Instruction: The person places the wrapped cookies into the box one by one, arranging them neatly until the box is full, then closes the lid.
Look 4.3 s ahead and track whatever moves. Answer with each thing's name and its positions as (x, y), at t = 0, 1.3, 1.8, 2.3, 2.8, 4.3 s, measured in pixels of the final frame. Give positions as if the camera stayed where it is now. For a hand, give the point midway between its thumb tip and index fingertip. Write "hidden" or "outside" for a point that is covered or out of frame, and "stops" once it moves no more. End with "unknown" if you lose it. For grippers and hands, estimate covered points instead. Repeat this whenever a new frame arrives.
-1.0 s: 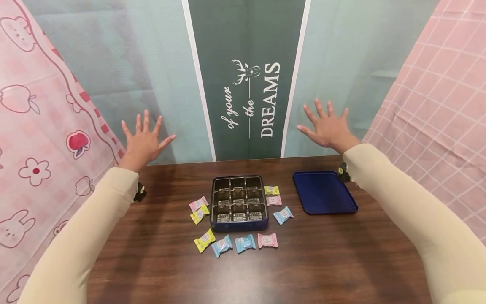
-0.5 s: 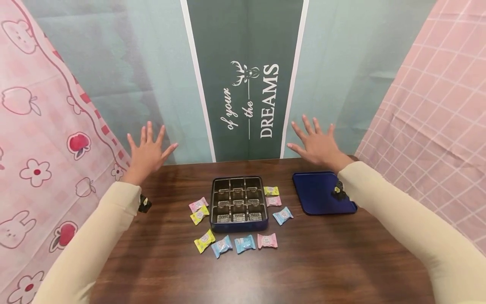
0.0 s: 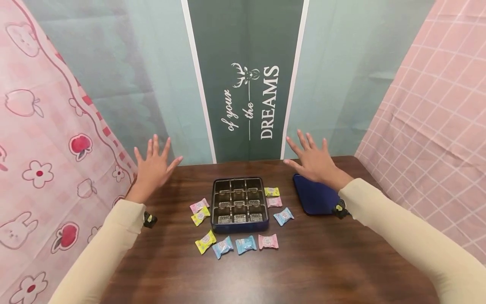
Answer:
left hand: (178, 147) (198, 174) (204, 179) (209, 185) (215, 192) (218, 196)
right hand: (293, 149) (291, 172) (290, 186) (288, 198) (287, 209) (291, 215)

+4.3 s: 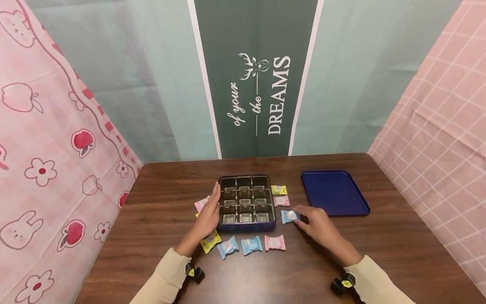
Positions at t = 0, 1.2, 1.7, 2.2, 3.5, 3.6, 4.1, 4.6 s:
blue wrapped cookie: (290, 216) (289, 207) (285, 201) (281, 196) (273, 185) (272, 185) (265, 182) (263, 180)
right hand: (300, 217) (301, 208) (297, 202) (293, 196) (282, 186) (281, 184) (275, 181) (272, 180)

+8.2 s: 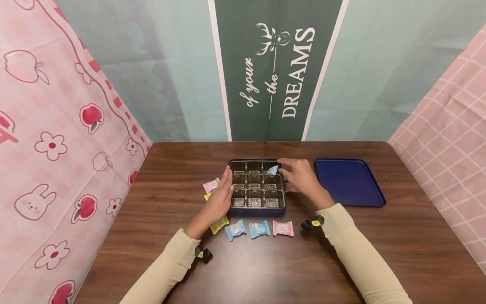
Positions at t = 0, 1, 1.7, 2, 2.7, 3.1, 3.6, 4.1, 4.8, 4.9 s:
right hand: (284, 165) (293, 170) (296, 175) (296, 176) (296, 179) (298, 178) (299, 176) (299, 173) stops

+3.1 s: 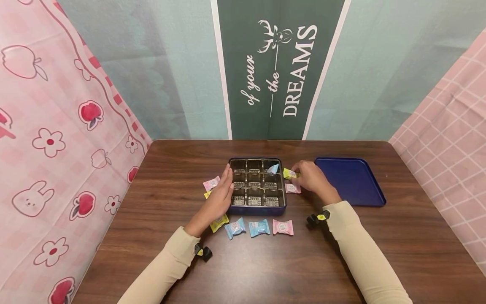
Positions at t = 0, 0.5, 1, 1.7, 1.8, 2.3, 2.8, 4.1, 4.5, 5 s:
yellow wrapped cookie: (290, 174) (291, 173) (291, 170) (290, 166) (289, 167) (285, 168) (280, 172) (272, 180) stops
right hand: (299, 178) (299, 175) (300, 172) (299, 169) (299, 169) (294, 170) (288, 175) (278, 181) stops

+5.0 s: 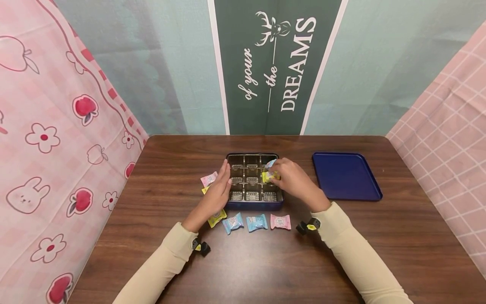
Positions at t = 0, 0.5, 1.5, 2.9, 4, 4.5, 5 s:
right hand: (274, 178) (273, 180) (273, 179) (285, 173) (298, 186) stops

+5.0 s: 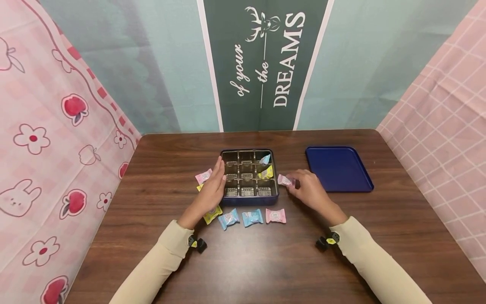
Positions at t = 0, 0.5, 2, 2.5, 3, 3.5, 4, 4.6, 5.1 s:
pink wrapped cookie: (286, 181) (287, 178) (274, 187) (268, 189) (266, 191) (266, 192) stops
right hand: (294, 183) (296, 181) (280, 191) (276, 194) (274, 197) (273, 198) stops

